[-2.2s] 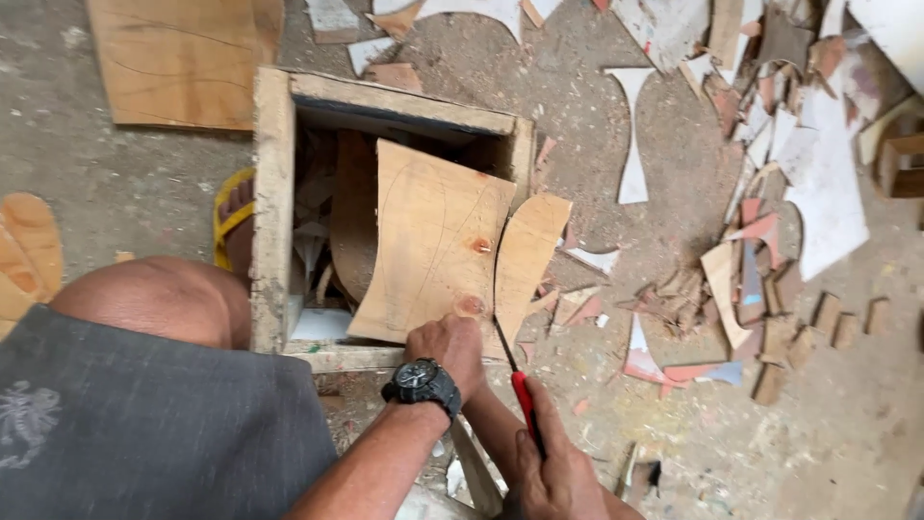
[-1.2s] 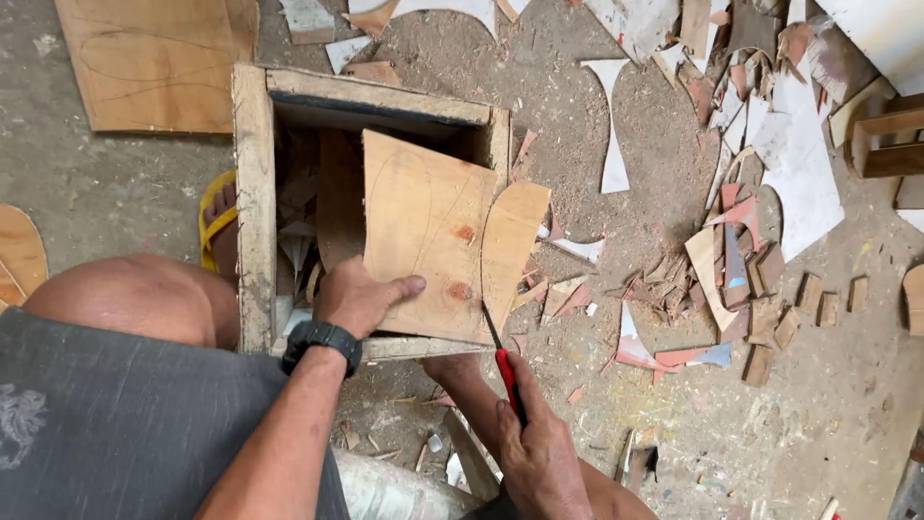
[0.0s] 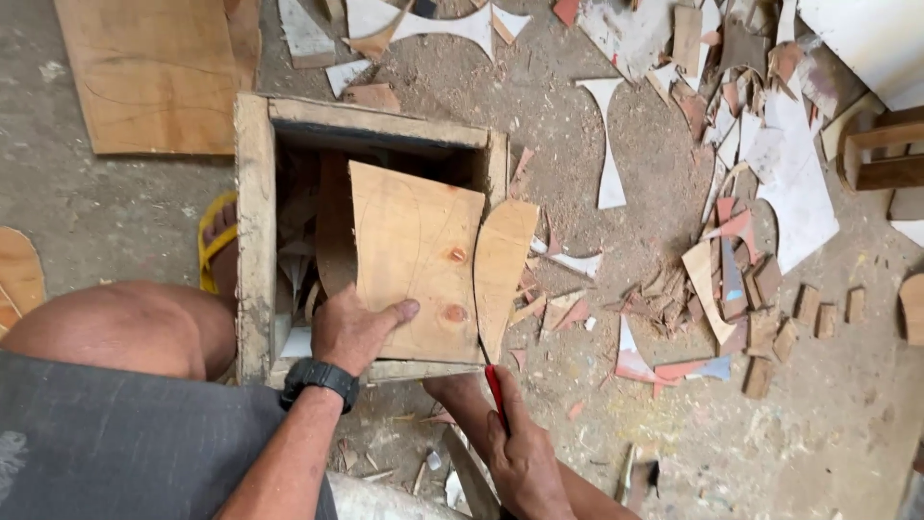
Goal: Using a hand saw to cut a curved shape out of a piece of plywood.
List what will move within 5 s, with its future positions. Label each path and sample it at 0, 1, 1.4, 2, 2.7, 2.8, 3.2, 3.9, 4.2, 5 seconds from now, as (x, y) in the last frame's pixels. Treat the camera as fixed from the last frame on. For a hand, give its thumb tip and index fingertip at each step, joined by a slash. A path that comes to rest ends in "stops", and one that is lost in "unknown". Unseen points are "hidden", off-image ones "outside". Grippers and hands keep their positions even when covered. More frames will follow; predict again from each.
red-handled hand saw: (491, 373) (484, 358) (522, 433) (492, 376) (492, 372) (490, 376) (497, 374) (486, 383) (491, 377) (489, 374)
left hand: (417, 305)/(378, 316) (418, 308)/(379, 325) (418, 306)/(375, 316) (420, 307)/(370, 322) (417, 307)/(379, 315) (419, 307)/(377, 314) (415, 309)/(374, 318) (416, 306)/(364, 323) (413, 305)/(367, 317) (410, 310)/(390, 299)
right hand: (493, 418)/(502, 365) (486, 402)/(494, 351) (529, 487)/(526, 429) (489, 411)/(503, 363) (490, 406)/(500, 358) (490, 406)/(502, 360) (502, 418)/(506, 363) (485, 415)/(496, 368) (490, 405)/(493, 361) (482, 416)/(497, 363)

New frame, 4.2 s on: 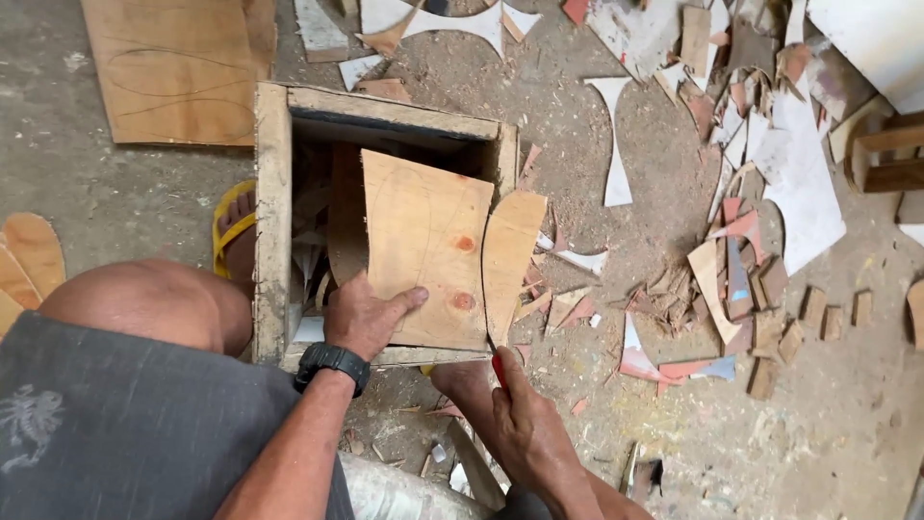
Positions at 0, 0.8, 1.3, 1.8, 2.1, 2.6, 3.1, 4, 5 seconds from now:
red-handled hand saw: (498, 363) (497, 359) (495, 364) (515, 393) (502, 382) (493, 373) (491, 368) (497, 382) (492, 346)
plywood sheet with two knots and pencil outlines: (426, 251) (428, 245) (426, 253) (433, 254) (430, 254) (429, 256) (431, 268) (111, 89) outside
left hand: (423, 291)/(379, 302) (422, 294)/(401, 284) (424, 293)/(374, 309) (428, 296)/(392, 303) (426, 295)/(379, 308) (426, 297)/(401, 291) (426, 331)/(381, 305) (117, 206)/(118, 179) outside
right hand: (497, 389)/(501, 347) (490, 399)/(504, 349) (498, 401)/(505, 356) (519, 440)/(529, 385) (501, 422)/(508, 371) (491, 399)/(497, 355) (487, 400)/(502, 351) (460, 437)/(504, 369) (501, 395)/(505, 346)

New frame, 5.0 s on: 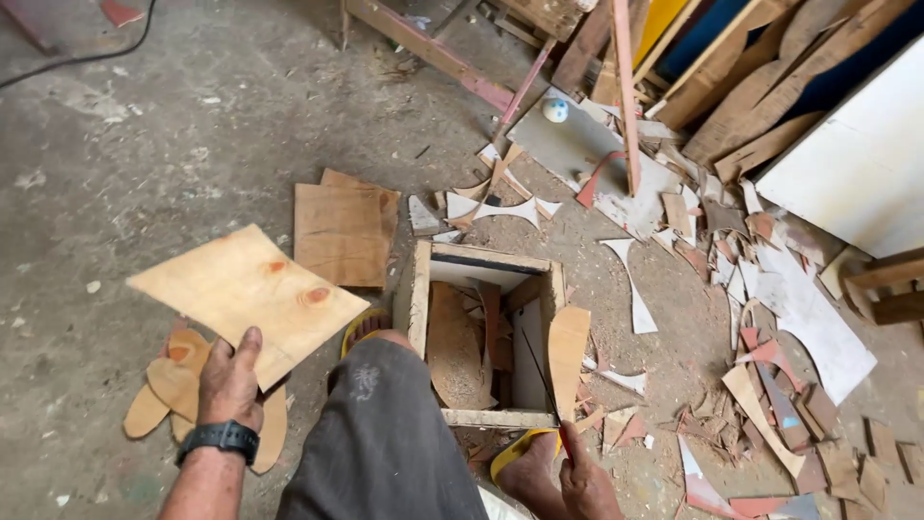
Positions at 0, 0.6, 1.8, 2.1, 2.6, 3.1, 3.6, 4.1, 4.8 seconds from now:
red-handled hand saw: (557, 420) (557, 425) (562, 423) (555, 422) (613, 453) (683, 490) (610, 439) (603, 436) (592, 430)
plywood sheet with two knots and pencil outlines: (251, 299) (426, 248) (427, 263) stops
small curved plywood piece: (567, 358) (567, 358) (565, 358) (563, 360) (546, 332) (537, 384) (527, 408) (527, 410) (528, 417)
left hand: (256, 330)/(251, 330) (408, 261)/(398, 253) (571, 354)/(539, 343) (574, 357)/(558, 352) (553, 329)/(540, 327) (547, 379)/(542, 363) (562, 396)/(537, 385) (574, 401)/(542, 394) (575, 402)/(542, 398)

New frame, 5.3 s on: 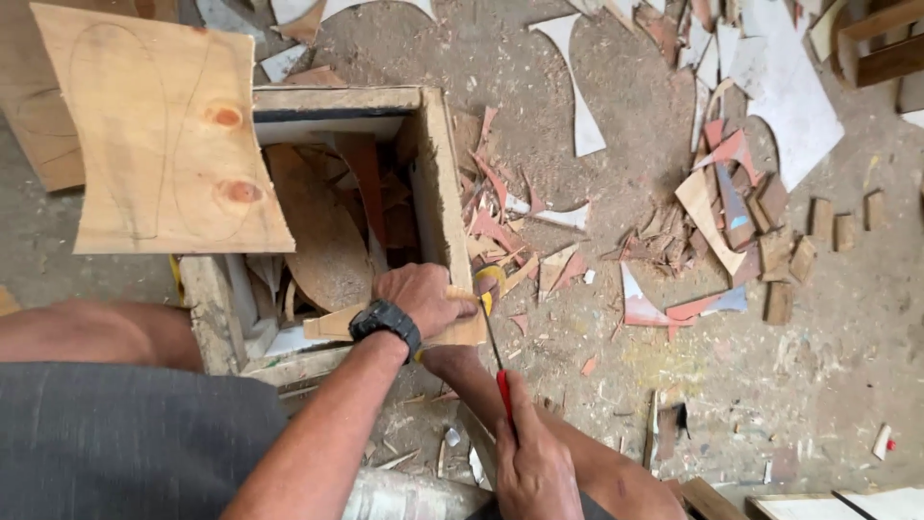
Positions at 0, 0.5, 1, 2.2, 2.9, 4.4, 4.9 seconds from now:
red-handled hand saw: (501, 373) (488, 325) (515, 367) (507, 395) (487, 335) (491, 344) (485, 324)
right hand: (501, 415)/(510, 363) (484, 358)/(497, 314) (519, 421)/(531, 362) (510, 451)/(518, 395) (486, 368)/(489, 324) (493, 381)/(497, 335) (485, 354)/(487, 311)

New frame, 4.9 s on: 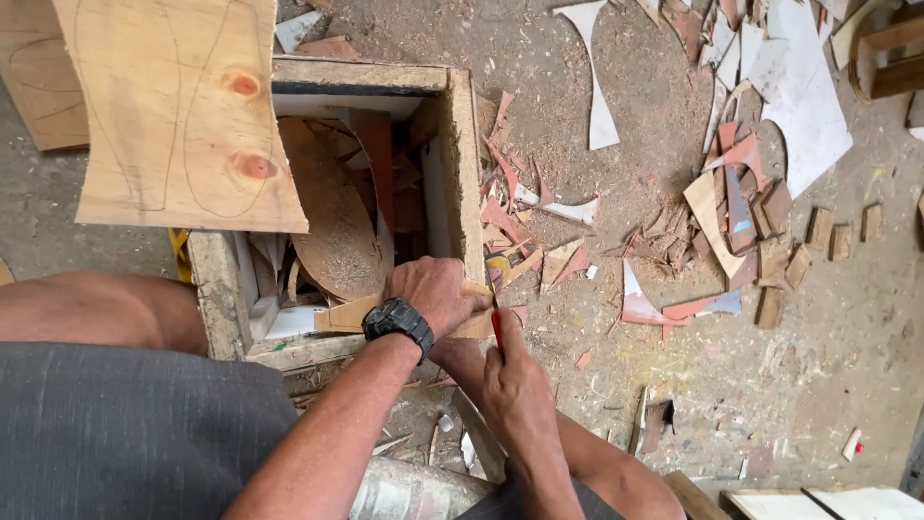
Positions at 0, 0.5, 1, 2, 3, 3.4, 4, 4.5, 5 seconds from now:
red-handled hand saw: (497, 318) (524, 355) (511, 389) (496, 308) (516, 390) (513, 389) (523, 399) (503, 330) (498, 314)
left hand: (495, 300)/(450, 297) (483, 300)/(449, 295) (484, 296)/(448, 301) (489, 303)/(452, 309) stops
right hand: (495, 349)/(498, 305) (526, 415)/(544, 353) (511, 441)/(524, 381) (495, 355)/(510, 310) (520, 459)/(540, 404) (515, 456)/(537, 404) (526, 468)/(543, 417) (500, 386)/(516, 331) (492, 355)/(507, 307)

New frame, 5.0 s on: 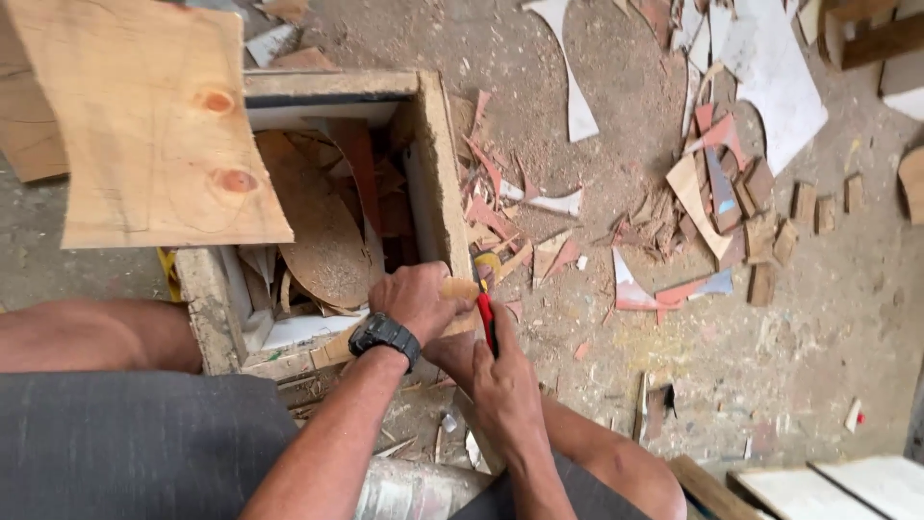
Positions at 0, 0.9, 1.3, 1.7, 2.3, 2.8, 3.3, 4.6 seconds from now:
red-handled hand saw: (485, 305) (499, 358) (487, 323) (491, 311) (497, 319) (522, 374) (507, 325) (540, 388)
left hand: (475, 302)/(437, 303) (476, 301)/(440, 301) (473, 300)/(440, 299) (473, 277)/(447, 288) (470, 279)/(441, 287) (469, 276)/(438, 288) (474, 284)/(443, 295) (480, 288)/(454, 291)
right hand: (482, 345)/(494, 297) (498, 422)/(513, 364) (483, 368)/(496, 319) (487, 354)/(500, 301) (496, 377)/(510, 323) (529, 436)/(538, 380) (512, 379)/(524, 328) (555, 454)/(560, 397)

